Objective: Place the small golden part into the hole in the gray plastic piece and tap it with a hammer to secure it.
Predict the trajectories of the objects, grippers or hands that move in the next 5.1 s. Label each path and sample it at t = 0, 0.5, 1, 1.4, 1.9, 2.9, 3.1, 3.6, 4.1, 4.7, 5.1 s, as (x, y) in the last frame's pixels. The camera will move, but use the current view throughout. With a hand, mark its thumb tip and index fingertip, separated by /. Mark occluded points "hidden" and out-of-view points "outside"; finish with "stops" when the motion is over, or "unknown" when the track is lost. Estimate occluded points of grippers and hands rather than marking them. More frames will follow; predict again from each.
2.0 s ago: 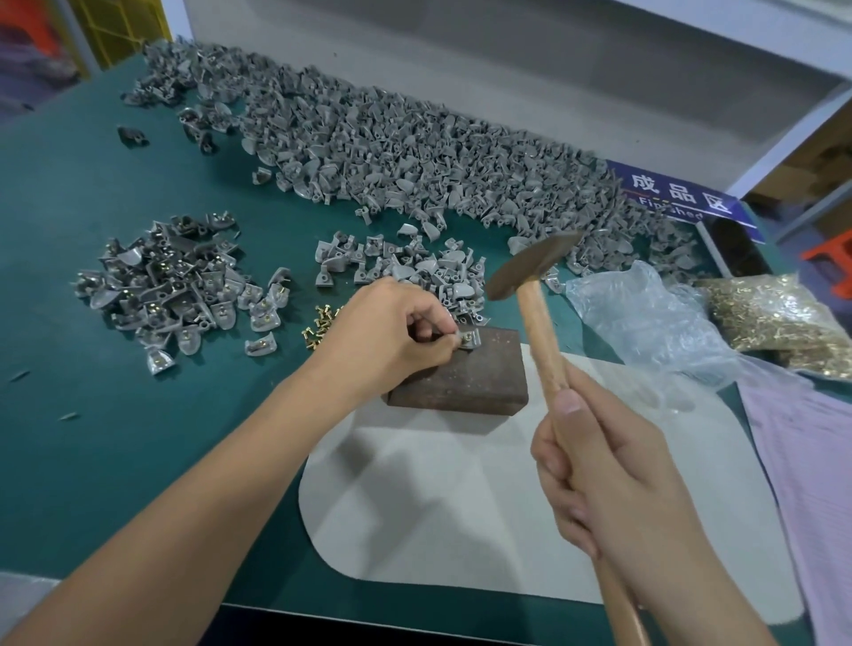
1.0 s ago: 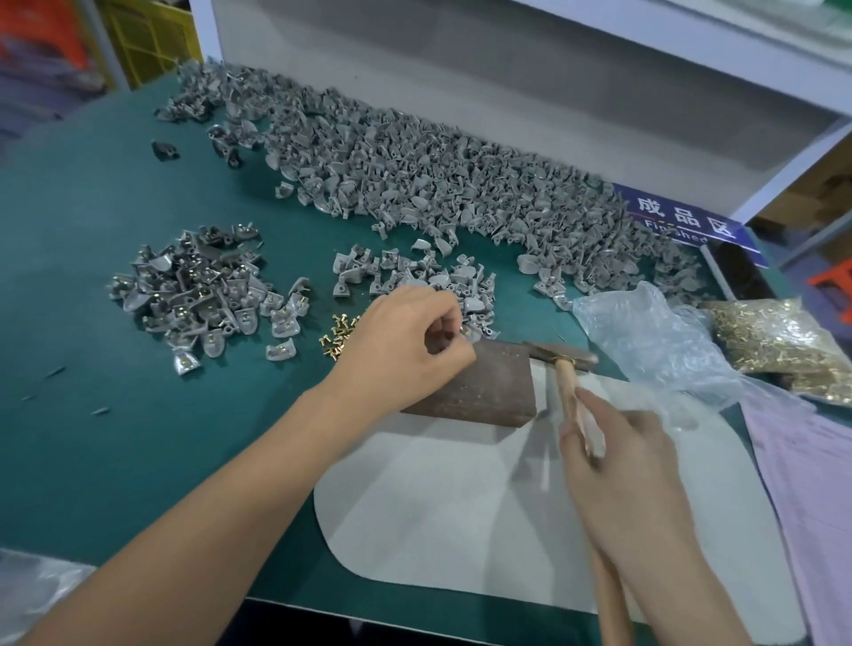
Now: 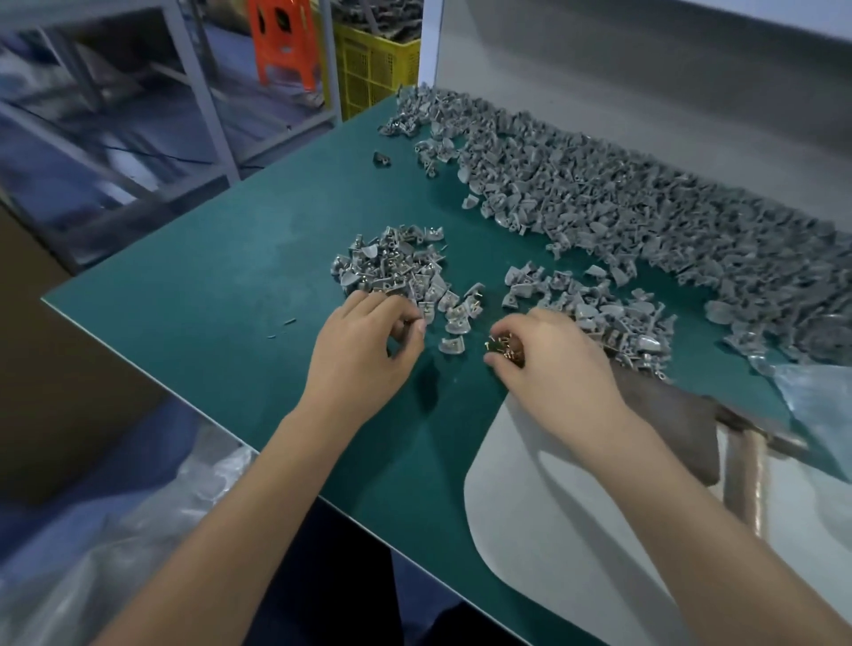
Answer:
wooden-handled hammer: (754, 493) (754, 493) (754, 493) (754, 493) (754, 493) (754, 493) (754, 493) (765, 580) (832, 566) (813, 537) (812, 538)
gray plastic piece: hidden hidden hidden hidden (680, 349) (681, 367) (681, 369) (665, 404) (656, 406) (663, 410) (655, 410)
small golden pin: hidden hidden hidden hidden (692, 361) (684, 364) (682, 365) (665, 397) (655, 401) stops
left hand: (418, 322)/(418, 326) (477, 321)/(481, 319) (519, 296)/(504, 293) (649, 306)/(631, 317) (669, 355)/(686, 337) (676, 366)/(697, 354) (669, 370)/(698, 356) (656, 398)/(661, 396) (641, 405)/(639, 402) (640, 405)/(656, 405) (640, 405)/(645, 405)
right hand: (485, 346)/(490, 327) (506, 319)/(513, 326) (646, 360)/(657, 359) (694, 362)/(705, 352) (699, 367)/(701, 366) (697, 372)/(693, 372) (693, 373)/(690, 372) (740, 477)/(770, 465) (797, 522)/(766, 511) (772, 505)/(727, 466) (768, 502)/(725, 481)

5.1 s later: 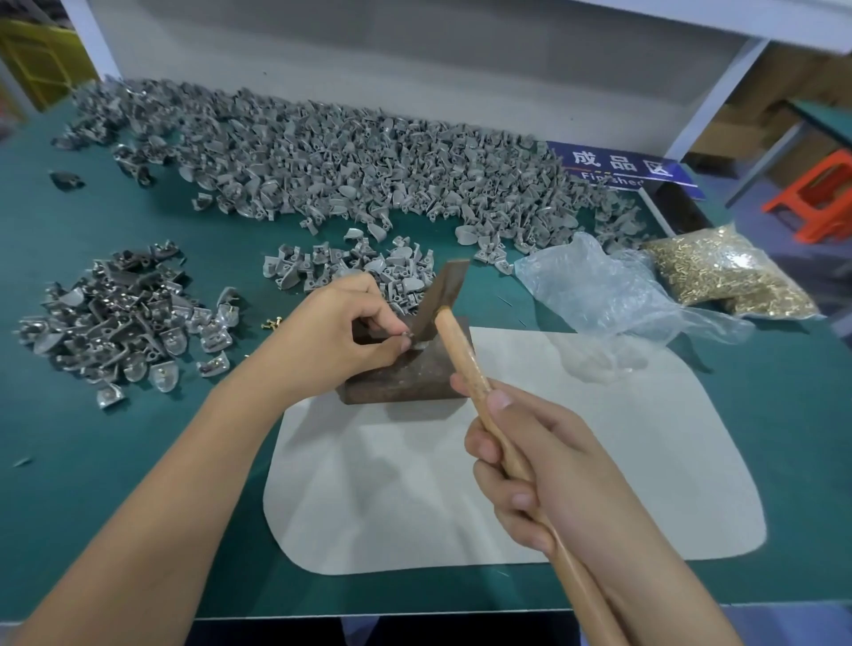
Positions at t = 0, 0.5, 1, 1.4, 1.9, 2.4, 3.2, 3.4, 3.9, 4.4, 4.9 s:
wooden-handled hammer: (490, 406) (496, 387) (486, 398) (489, 388) (489, 388) (488, 397) (486, 391) (478, 399) (486, 399) (487, 379) (478, 397)
right hand: (478, 388)/(446, 386) (494, 385)/(452, 360) (485, 389)/(448, 370) (480, 386)/(446, 367) (486, 388)/(443, 376) (482, 384)/(452, 374) (489, 394)/(456, 411) (483, 399)/(445, 408) (479, 389)/(449, 393) (492, 387)/(445, 375) (475, 393)/(446, 407)

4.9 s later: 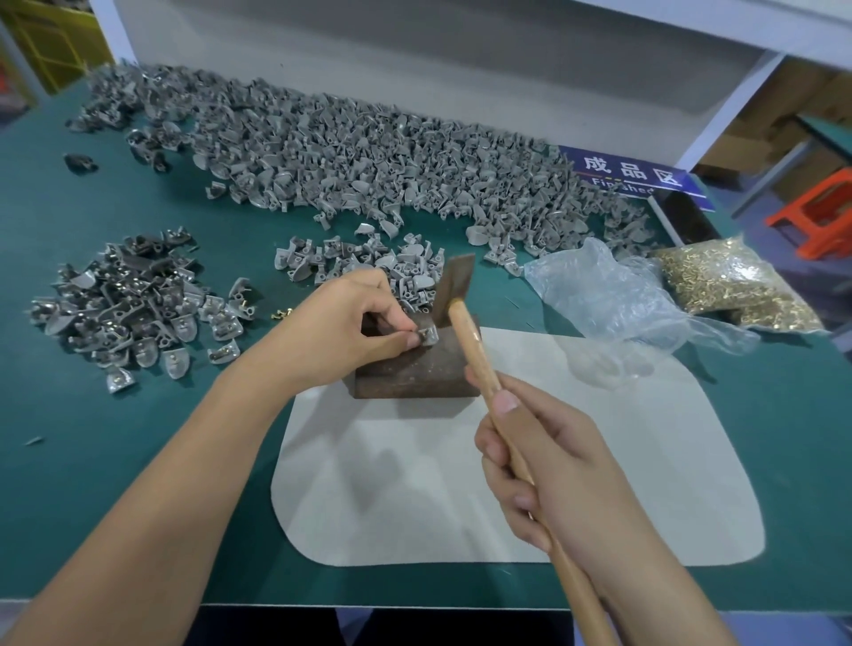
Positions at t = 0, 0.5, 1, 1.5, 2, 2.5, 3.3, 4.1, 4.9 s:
wooden-handled hammer: (494, 394) (500, 396) (489, 400) (534, 371) (536, 428) (530, 361) stops
gray plastic piece: (427, 336) (427, 336) (426, 339) (428, 337) (431, 326) (260, 357) hidden hidden hidden
left hand: (417, 338)/(411, 342) (414, 340)/(411, 341) (414, 338)/(405, 341) (414, 339)/(407, 341) (417, 332)/(417, 331) (255, 363)/(246, 359) (137, 360)/(120, 350) (265, 336)/(259, 337) (310, 315)/(307, 323)
right hand: (488, 391)/(458, 403) (505, 397)/(463, 378) (487, 401)/(463, 420) (534, 374)/(497, 378) (504, 354)/(506, 323) (267, 348)/(268, 350) (291, 286)/(276, 290) (367, 318)/(353, 325) (373, 307)/(356, 298)

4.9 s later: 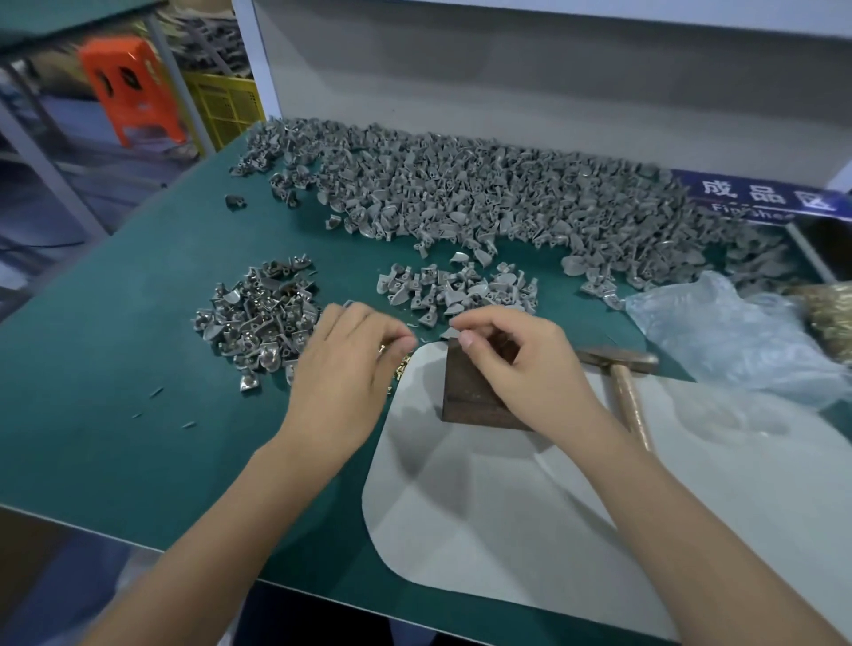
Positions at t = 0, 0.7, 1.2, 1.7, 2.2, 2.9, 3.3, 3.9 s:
wooden-handled hammer: (632, 416) (632, 416) (632, 416) (632, 416) (632, 416) (632, 416) (632, 416) (667, 464)
gray plastic piece: hidden hidden (459, 297) (481, 318) (482, 316) (482, 322) (500, 333) (518, 373)
small golden pin: hidden hidden hidden (486, 313) (487, 313) (484, 318) (496, 330) (517, 369)
left hand: (408, 339)/(405, 347) (434, 304)/(430, 304) (453, 295)/(458, 283) (473, 323)/(482, 302) (472, 322)/(476, 300) (472, 324)/(474, 308) (490, 336)/(492, 326) (508, 376)/(509, 371)
right hand: (466, 335)/(451, 326) (506, 304)/(499, 306) (496, 307)/(491, 310) (500, 313)/(498, 311) (500, 322)/(495, 316) (495, 324)/(490, 322) (537, 314)/(524, 315) (640, 427)/(630, 436)

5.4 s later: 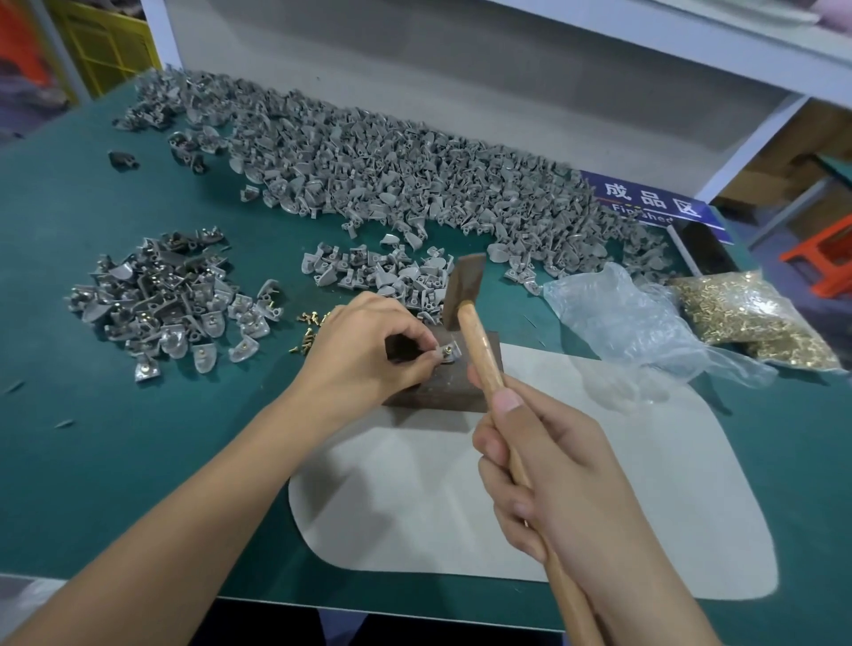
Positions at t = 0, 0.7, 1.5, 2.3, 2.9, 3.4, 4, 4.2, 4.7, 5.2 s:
right hand: (495, 395)/(464, 418) (502, 406)/(466, 419) (492, 389)/(463, 384) (489, 395)/(449, 409) (505, 390)/(459, 392) stops

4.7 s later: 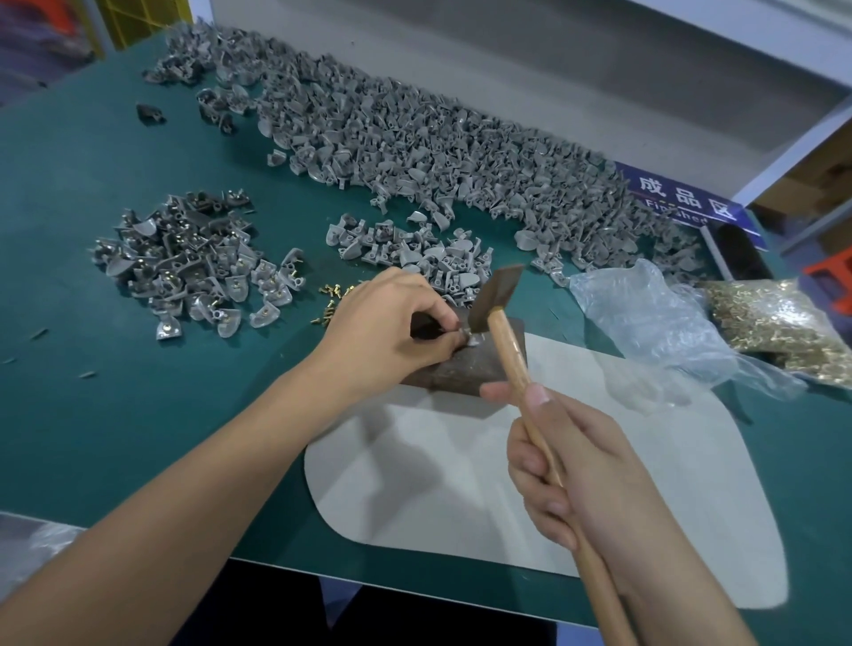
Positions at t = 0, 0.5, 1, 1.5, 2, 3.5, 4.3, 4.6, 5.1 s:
wooden-handled hammer: (528, 400) (528, 401) (540, 389) (536, 392) (528, 401) (541, 394) (576, 437) (564, 390) (564, 390)
gray plastic piece: (473, 338) (472, 339) (472, 336) (471, 336) (472, 338) (472, 335) (411, 297) (256, 313) hidden
left hand: (461, 338)/(456, 333) (460, 337)/(454, 334) (463, 337)/(457, 334) (459, 335)/(452, 333) (461, 334)/(453, 334) (461, 336)/(455, 333) (401, 299)/(395, 307) (242, 312)/(237, 316) (234, 317)/(232, 300)
right hand: (525, 376)/(485, 382) (531, 379)/(488, 382) (543, 381)/(494, 375) (538, 377)/(491, 376) (530, 376)/(489, 376) (543, 379)/(498, 369) (574, 355)/(587, 320) (386, 310)/(380, 290) (320, 267)/(322, 272)

